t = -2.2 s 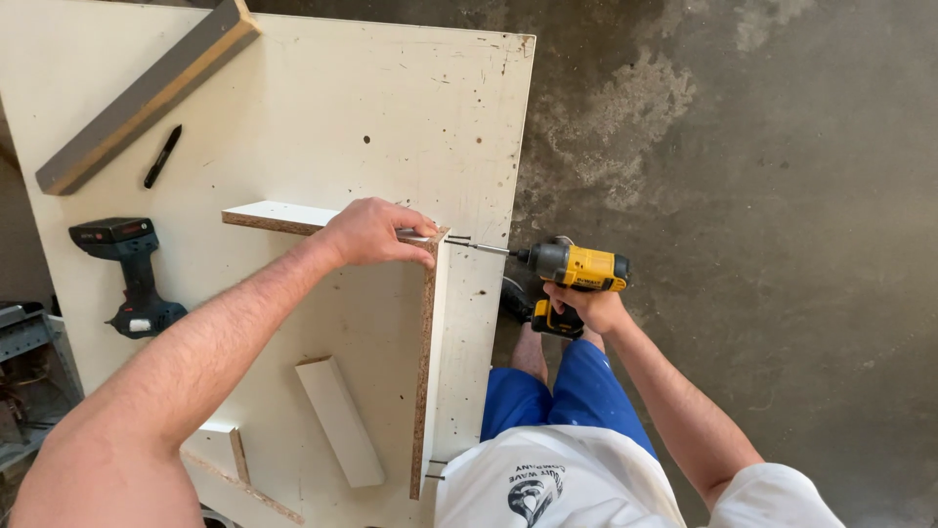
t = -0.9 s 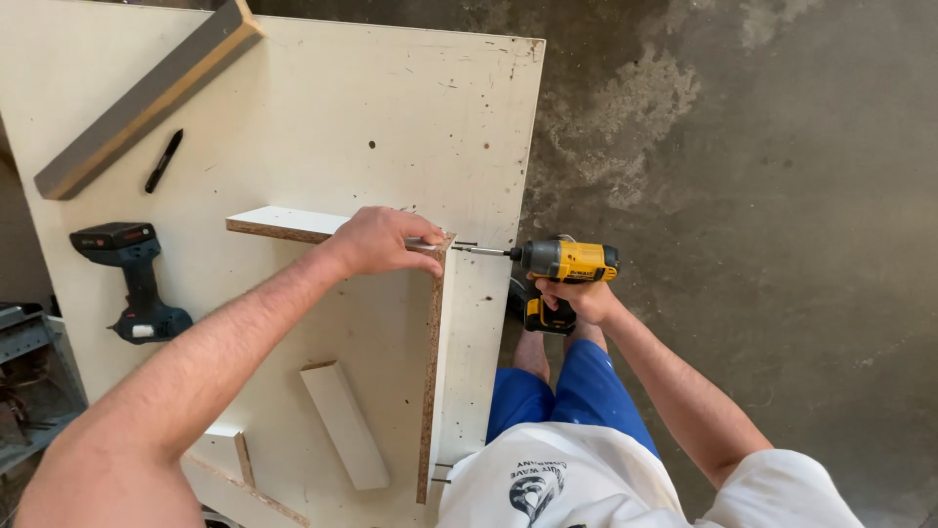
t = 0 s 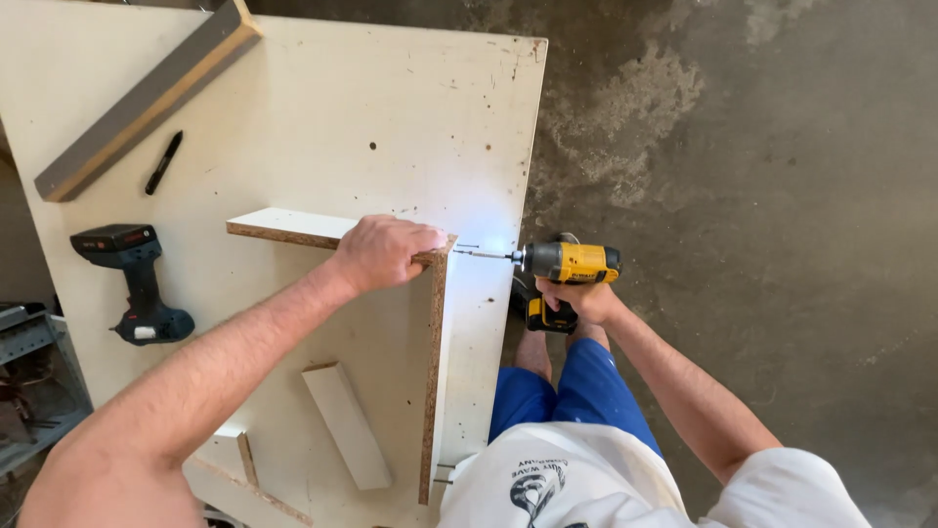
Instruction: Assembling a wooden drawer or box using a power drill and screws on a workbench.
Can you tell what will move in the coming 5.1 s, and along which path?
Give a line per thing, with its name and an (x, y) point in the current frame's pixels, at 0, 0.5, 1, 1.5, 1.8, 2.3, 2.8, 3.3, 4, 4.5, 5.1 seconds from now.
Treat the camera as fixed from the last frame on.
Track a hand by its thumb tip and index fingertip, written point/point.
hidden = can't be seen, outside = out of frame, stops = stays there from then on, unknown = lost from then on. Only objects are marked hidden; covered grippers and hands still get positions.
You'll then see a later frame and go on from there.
left hand: (429, 256)/(430, 257) (431, 257)/(426, 255) (425, 258)/(430, 249) (434, 264)/(432, 259) (449, 273)/(434, 251) (448, 270)/(429, 255) (428, 252)/(432, 255) (419, 248)/(438, 253) (425, 263)/(437, 253) (426, 252)/(429, 260) (453, 291)/(424, 266)
right hand: (535, 281)/(556, 307) (532, 283)/(556, 312) (528, 281)/(549, 306) (528, 282)/(551, 308) (530, 281)/(551, 305) (527, 281)/(547, 304) (529, 283)/(547, 305) (528, 283)/(548, 306) (531, 283)/(539, 301) (528, 292)/(536, 308) (525, 291)/(535, 309)

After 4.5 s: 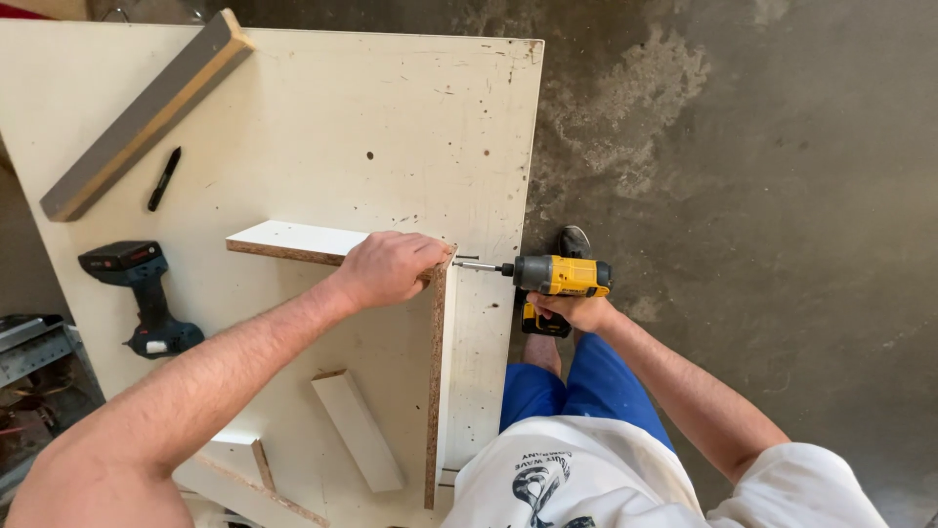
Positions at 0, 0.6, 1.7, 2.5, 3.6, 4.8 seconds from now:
yellow and black impact driver: (560, 279) (558, 281) (545, 321) (583, 293) (576, 285) (580, 278)
left hand: (426, 263)/(429, 271) (454, 303)/(424, 277) (452, 308)/(428, 273) (423, 253)/(436, 257) (447, 251)/(441, 258) (446, 251)/(442, 259)
right hand: (531, 297)/(540, 313) (528, 296)/(539, 314) (535, 334)/(537, 308) (550, 307)/(564, 332) (546, 302)/(560, 323) (546, 294)/(570, 323)

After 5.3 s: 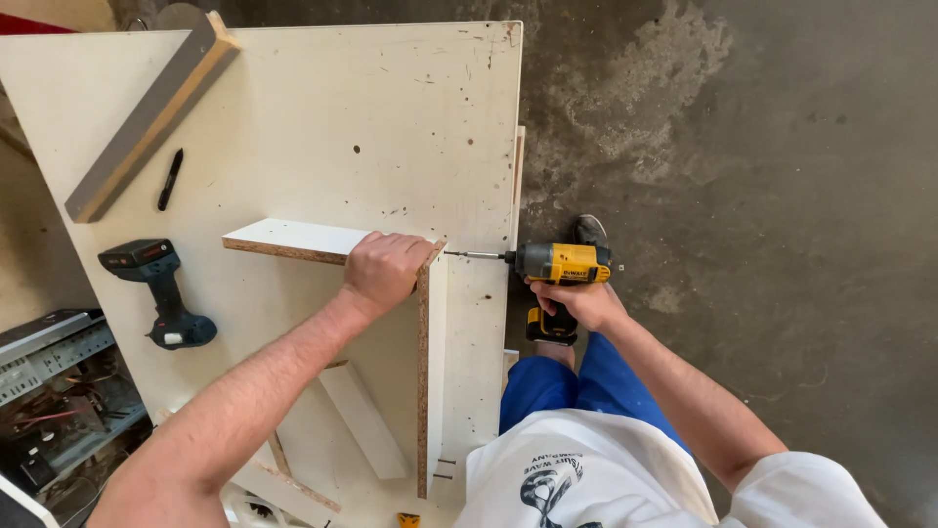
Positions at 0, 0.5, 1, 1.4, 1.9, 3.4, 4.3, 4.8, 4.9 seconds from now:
yellow and black impact driver: (561, 267) (552, 268) (544, 267) (525, 323) (546, 296) (544, 292) (668, 463) (658, 430) (648, 439)
short white grooved chipboard panel: (322, 242) (321, 242) (319, 241) (319, 245) (322, 246) (317, 246) (315, 155) (331, 159) (331, 159)
long white chipboard panel: (431, 373) (431, 373) (431, 373) (431, 373) (431, 373) (430, 376) (442, 302) (445, 323) (445, 323)
left hand: (424, 242)/(424, 252) (419, 241)/(419, 255) (420, 240)/(420, 254) (421, 241)/(421, 254) (428, 243)/(428, 251) (427, 243)/(421, 256) (404, 150)/(431, 160) (446, 387)/(419, 361) (462, 435)/(435, 409)
right hand: (525, 287)/(551, 317) (522, 283)/(546, 312) (515, 282)/(532, 307) (516, 320)/(523, 303) (509, 303)/(529, 337) (516, 307)/(526, 312) (634, 417)/(637, 401) (631, 395)/(634, 385) (620, 398)/(627, 385)

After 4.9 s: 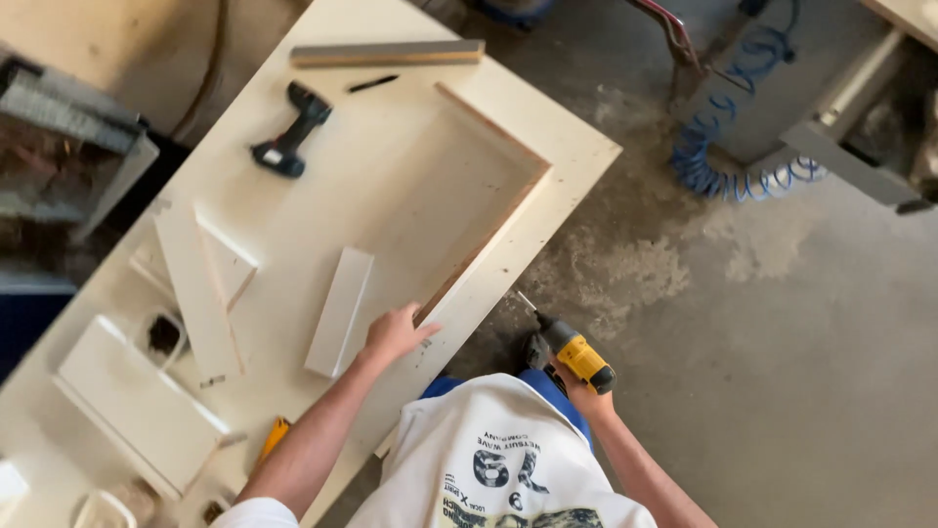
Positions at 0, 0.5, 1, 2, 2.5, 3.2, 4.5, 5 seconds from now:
yellow and black impact driver: (576, 355) (387, 436) (281, 434) outside stops
short plain white chipboard panel: (339, 312) (346, 302) (270, 328) (376, 431) (379, 433) (348, 405) (335, 384) (301, 389)
left hand: (437, 326)/(420, 310) (358, 333)/(320, 312) (229, 368)/(263, 345) (324, 430)/(367, 463) (314, 438)/(368, 482) (302, 465)/(288, 408) (277, 445)/(268, 395) (279, 386)/(332, 385)
right hand: (553, 361)/(559, 359) (441, 415)/(447, 417) (355, 406)/(356, 392) outside/(277, 509) (399, 460)/(422, 422) (333, 481)/(347, 451) (313, 505)/(324, 474) outside

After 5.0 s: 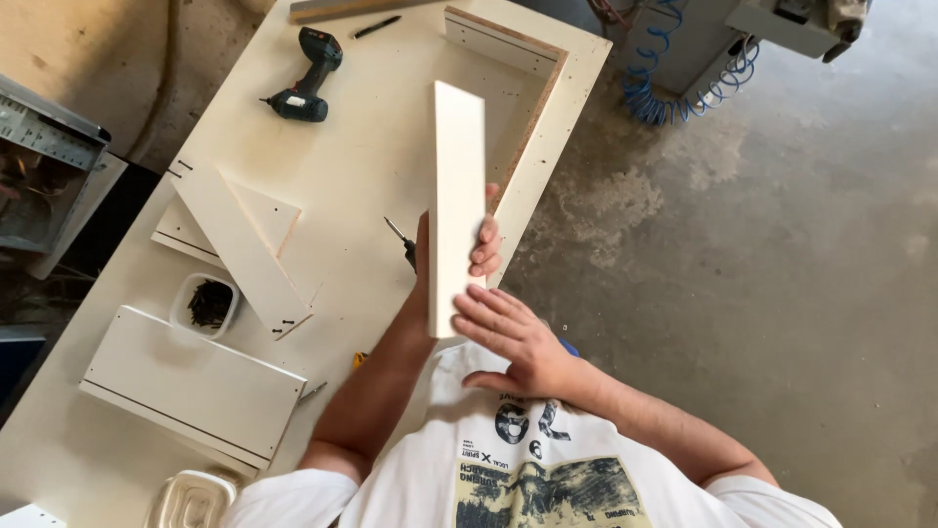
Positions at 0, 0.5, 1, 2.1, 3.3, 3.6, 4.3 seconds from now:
short plain white chipboard panel: (459, 210) (491, 211) (495, 210) (531, 254) (492, 214) (499, 217) (502, 223)
left hand: (444, 201)/(496, 185) (442, 204)/(543, 199) (448, 207)/(543, 200) (497, 253)/(562, 254) (464, 229)/(515, 188) (463, 234)/(524, 192) (458, 222)/(552, 209)
right hand: (456, 387)/(451, 321) (479, 351)/(477, 338) (475, 352)/(469, 343) (532, 297)/(549, 197) (503, 340)/(510, 297) (504, 343)/(509, 303) (501, 352)/(501, 317)

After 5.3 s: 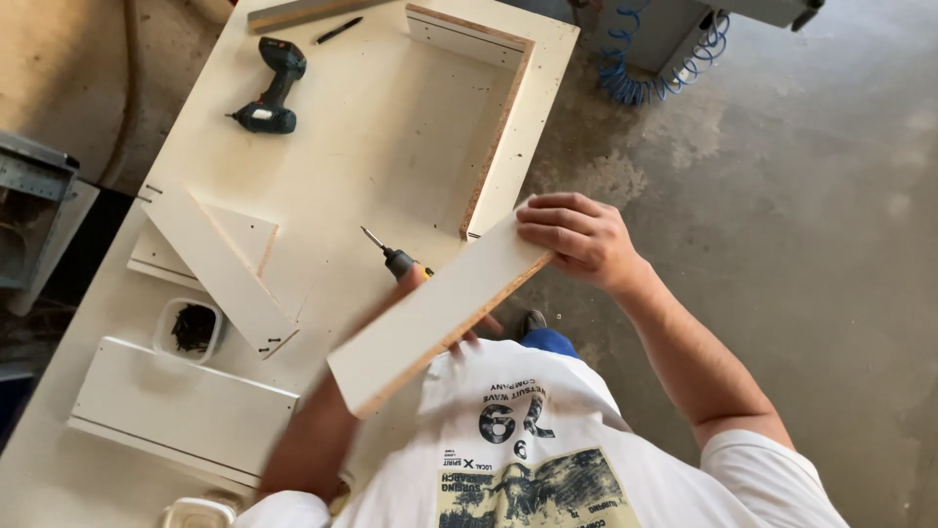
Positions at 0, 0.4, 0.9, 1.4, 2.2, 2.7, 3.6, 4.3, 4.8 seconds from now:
yellow and black impact driver: (406, 267) (406, 267) (406, 267) (488, 293) (536, 276) (538, 203) (559, 211) (564, 194) (559, 188)
short plain white chipboard panel: (444, 308) (397, 261) (248, 233) (358, 202) (394, 197) (399, 207) (407, 196) stops
left hand: (411, 258)/(485, 305) (414, 307)/(399, 231) (268, 240)/(293, 205) (390, 214)/(398, 219) (453, 239)/(480, 194) (458, 239)/(484, 213) (454, 232)/(488, 208) (456, 228)/(487, 210) (459, 221)/(489, 207)
right hand: (529, 246)/(516, 237) (411, 247)/(415, 240) (447, 313)/(433, 265) (468, 334)/(473, 329) (533, 320)/(536, 336) (528, 273)/(535, 291) (528, 280)/(529, 285) (531, 269)/(540, 283) (526, 264)/(532, 278)

